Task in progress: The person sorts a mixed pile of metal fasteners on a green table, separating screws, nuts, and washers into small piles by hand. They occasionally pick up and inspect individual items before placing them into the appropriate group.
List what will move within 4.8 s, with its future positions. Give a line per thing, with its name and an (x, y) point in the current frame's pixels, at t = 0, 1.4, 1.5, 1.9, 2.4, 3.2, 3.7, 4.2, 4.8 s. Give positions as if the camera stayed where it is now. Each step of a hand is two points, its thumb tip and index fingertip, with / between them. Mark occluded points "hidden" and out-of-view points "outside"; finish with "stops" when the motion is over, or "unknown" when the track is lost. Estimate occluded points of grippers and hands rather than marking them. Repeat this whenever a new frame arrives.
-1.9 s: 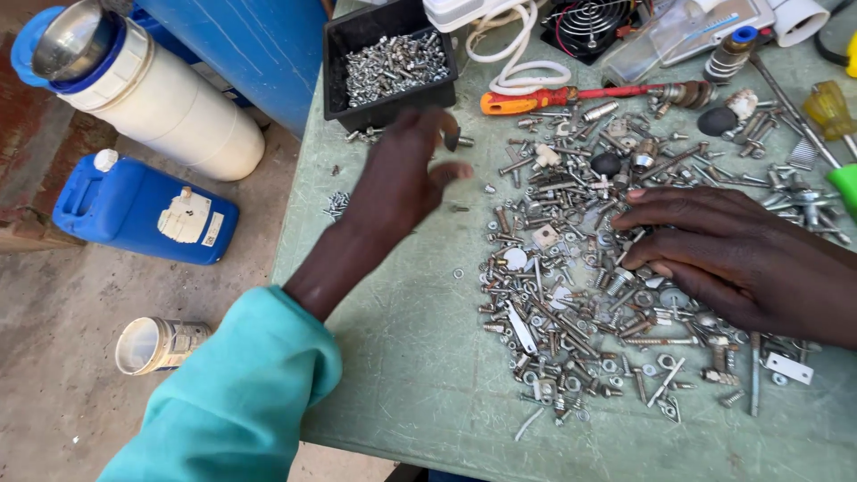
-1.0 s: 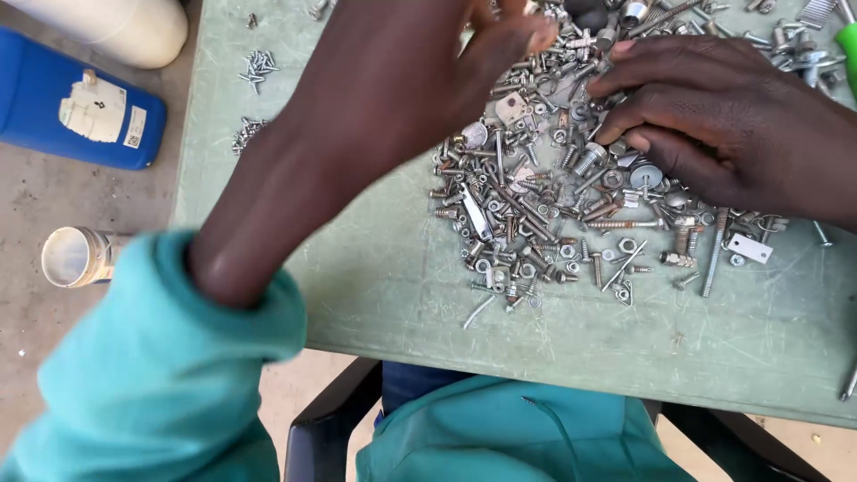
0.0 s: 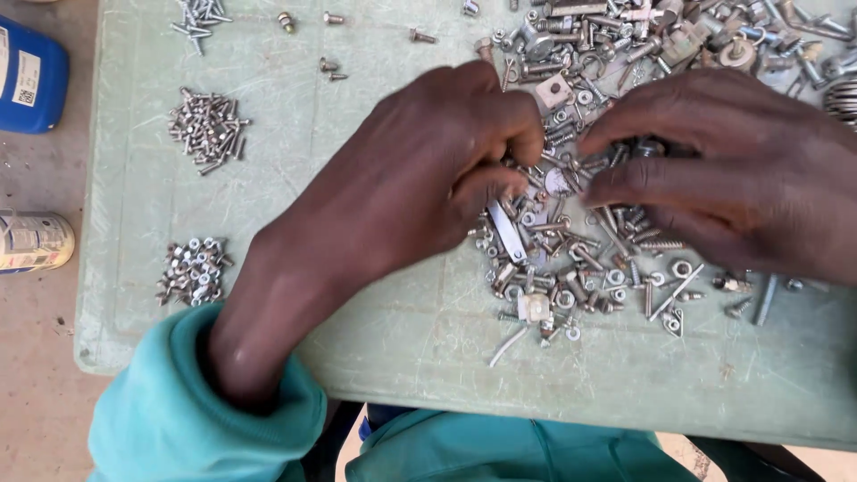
short silver bolt with nut: hidden (714, 103) (681, 130) (645, 147) (649, 160) (624, 171) (603, 143) (617, 156) (650, 157)
left hand: (525, 185)/(516, 169) (643, 157)/(644, 76) (639, 149)/(641, 70) (640, 155)/(637, 126) (637, 161)/(642, 149) (609, 169)/(628, 149) (598, 160)/(584, 136) (623, 164)/(609, 143) (607, 149)/(615, 137)
right hand: (625, 177)/(589, 196) (732, 103)/(682, 160) (708, 129)/(664, 166) (672, 157)/(660, 142) (677, 157)/(667, 188) (668, 172)/(651, 223) (650, 152)/(640, 130) (625, 176)/(633, 155) (657, 179)/(659, 142)

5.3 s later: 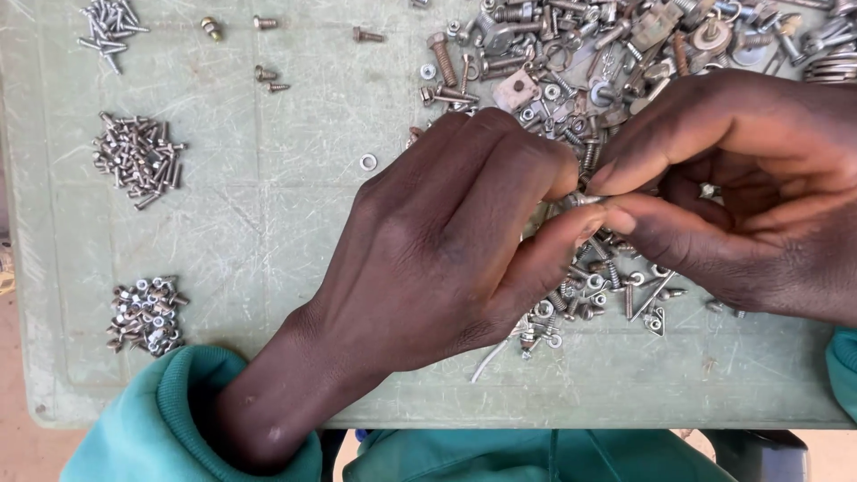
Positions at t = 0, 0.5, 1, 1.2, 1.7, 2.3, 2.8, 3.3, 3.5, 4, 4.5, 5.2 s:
short silver bolt with nut: (581, 199) (440, 215) (307, 229) (340, 267) (318, 243) (294, 218) stops
flat silver metal lever: hidden (465, 238) (465, 238) (465, 238) (465, 238) (465, 238) (487, 233) stops
short silver screw: (265, 23) (265, 23) (265, 23) (265, 23) (265, 23) (265, 23) (265, 23) (265, 23) (265, 23) (250, 10) (278, 40) hidden
left hand: (596, 209)/(550, 198) (512, 146)/(489, 147) (305, 260)/(302, 250) (348, 274)/(336, 263) (342, 256)/(338, 232) (472, 333)/(462, 293) (475, 315)/(470, 296) (240, 189)/(219, 180) (236, 110)/(233, 101) (277, 109)/outside (260, 87)/(293, 13) (345, 52)/outside
right hand: (603, 232)/(585, 200) (559, 292)/(540, 262) (570, 257)/(568, 249) (550, 308)/(522, 288) (593, 257)/(563, 270) (553, 284)/(493, 280) (572, 255)/(521, 250) (572, 255)/(519, 249) (570, 258)/(518, 251) (568, 261)/(517, 249) (572, 265)/(517, 252) (564, 253)/(517, 246)

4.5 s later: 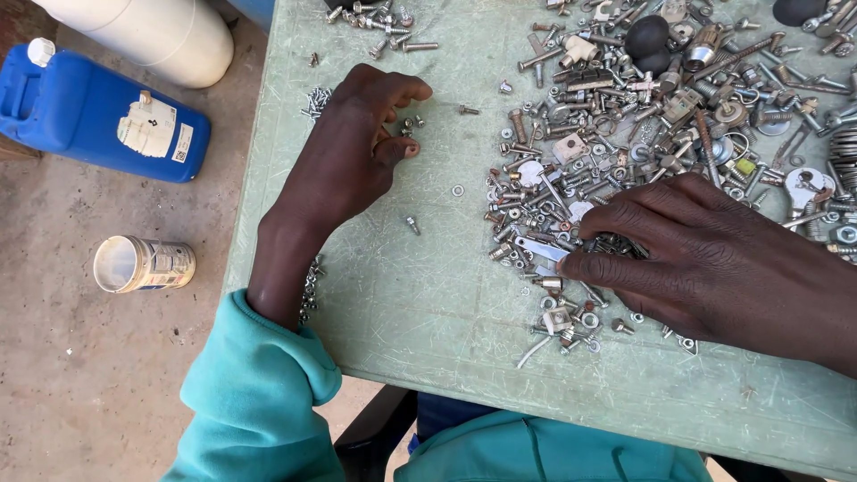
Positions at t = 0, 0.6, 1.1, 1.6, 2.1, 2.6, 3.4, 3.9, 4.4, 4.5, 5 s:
short dark steel bolt: (469, 110) (469, 110) (466, 124) (454, 154) (439, 190) (421, 234) (407, 266) (421, 271) (475, 273) (477, 274) (483, 284)
left hand: (401, 148)/(430, 106) (458, 128)/(464, 97) (445, 126)/(457, 120) (462, 114)/(446, 124) (387, 135)/(390, 152) (413, 237)/(418, 237) (386, 276)/(403, 244) (420, 271)/(420, 265) (472, 274)/(469, 277) (477, 277)/(469, 273) (484, 297)/(468, 287)
right hand: (614, 290)/(566, 270) (607, 280)/(567, 267) (627, 219)/(605, 213) (619, 269)/(603, 267) (658, 197)/(633, 228) (618, 243)/(605, 242) (539, 265)/(503, 249) (522, 264)/(524, 249) (537, 275)/(546, 262) (537, 271)/(548, 261) (522, 289)/(505, 266)

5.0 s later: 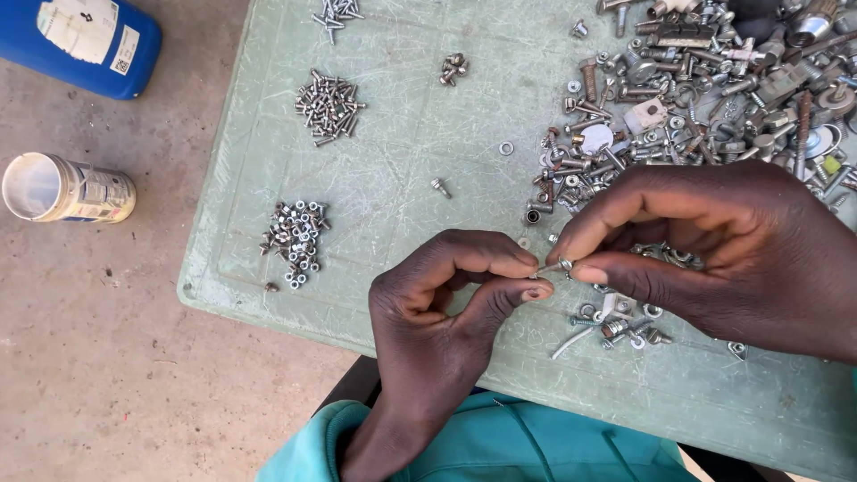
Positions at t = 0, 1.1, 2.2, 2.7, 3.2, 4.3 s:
short dark steel bolt: (546, 269) (547, 274) (555, 291) (554, 290) (557, 290) (562, 280)
small silver hex nut: (566, 265) (559, 272) (567, 288) (564, 289) hidden (575, 279)
left hand: (543, 284)/(525, 270) (538, 282)/(528, 289) (536, 288)/(532, 302) (536, 290)/(536, 303) (545, 292)/(545, 310) (548, 288)/(543, 298)
right hand: (583, 278)/(564, 249) (603, 274)/(562, 253) (592, 278)/(567, 284) (580, 298)/(568, 290) (580, 288)/(580, 291) (578, 323)/(582, 282)

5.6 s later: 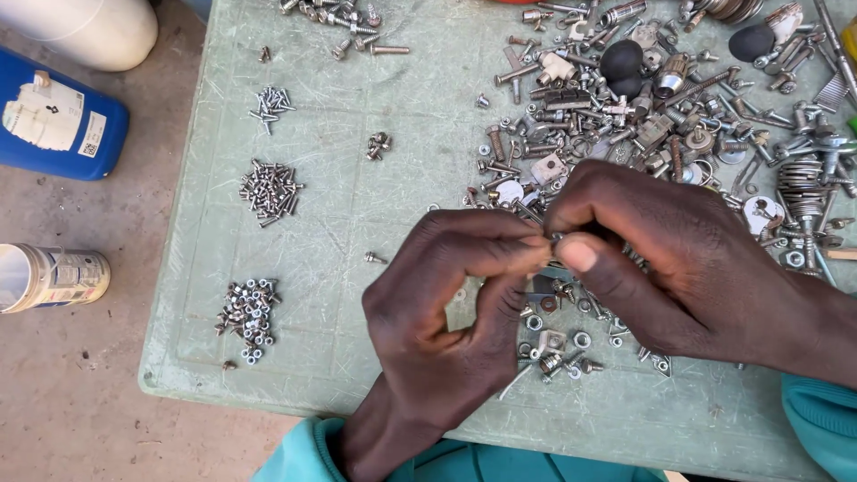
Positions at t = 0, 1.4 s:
short dark steel bolt: (553, 241) (541, 224)
small silver hex nut: (557, 240) (549, 222)
left hand: (532, 250)/(537, 253) (536, 252)/(528, 231)
right hand: (570, 247)/(560, 249) (567, 223)/(546, 216)

